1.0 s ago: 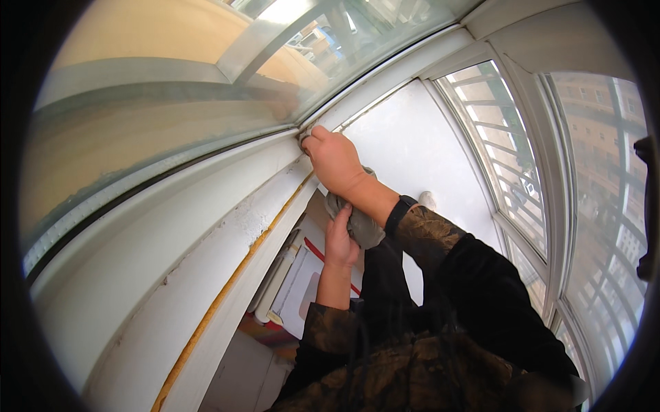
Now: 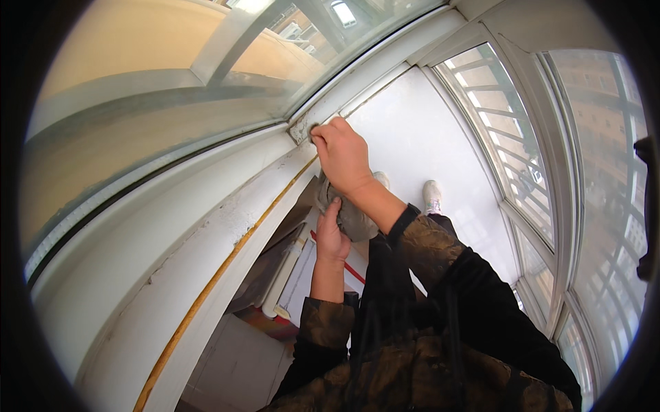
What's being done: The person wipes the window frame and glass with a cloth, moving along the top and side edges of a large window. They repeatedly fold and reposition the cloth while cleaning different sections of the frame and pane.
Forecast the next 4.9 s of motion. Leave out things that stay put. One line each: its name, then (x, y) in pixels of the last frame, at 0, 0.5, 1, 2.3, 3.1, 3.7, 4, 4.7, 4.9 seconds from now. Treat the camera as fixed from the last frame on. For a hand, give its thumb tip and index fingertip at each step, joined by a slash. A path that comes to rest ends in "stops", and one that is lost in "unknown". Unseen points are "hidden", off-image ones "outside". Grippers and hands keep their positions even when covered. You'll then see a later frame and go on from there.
grey cleaning cloth: (351, 211) (343, 191) (341, 187) (329, 201) (350, 202) (367, 126) (361, 111) stops
left hand: (334, 198)/(339, 186) (328, 193)/(337, 181) (328, 192)/(337, 179) (314, 194)/(318, 180) (334, 200)/(335, 183) (333, 132)/(346, 137) (334, 110)/(338, 123) (324, 119)/(327, 127) (324, 118)/(328, 124)
right hand: (316, 139)/(315, 138) (320, 119)/(319, 115) (329, 108)/(326, 104) (316, 124)/(323, 126) (320, 120)/(325, 119) (366, 67)/(372, 64) stops

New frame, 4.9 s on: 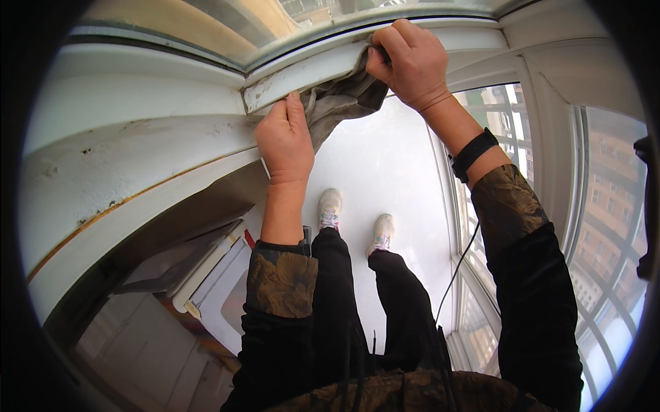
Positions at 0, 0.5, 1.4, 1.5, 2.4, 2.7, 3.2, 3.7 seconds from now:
grey cleaning cloth: (343, 99) (337, 121) (313, 136) (316, 145) (315, 148) (300, 168) (296, 184) (443, 144)
left hand: (295, 94)/(297, 105) (304, 136)/(313, 139) (297, 156)/(309, 154) (300, 159)/(312, 156) (298, 172)/(310, 170) (289, 175)/(301, 172) (274, 185)/(285, 179) (400, 167)/(398, 147)
right hand: (372, 47)/(380, 44) (358, 78)/(353, 67) (319, 82)/(317, 80) (320, 84)/(319, 83) (315, 83)/(314, 80) (289, 101)/(286, 100) (299, 97)/(298, 93) (491, 69)/(493, 71)

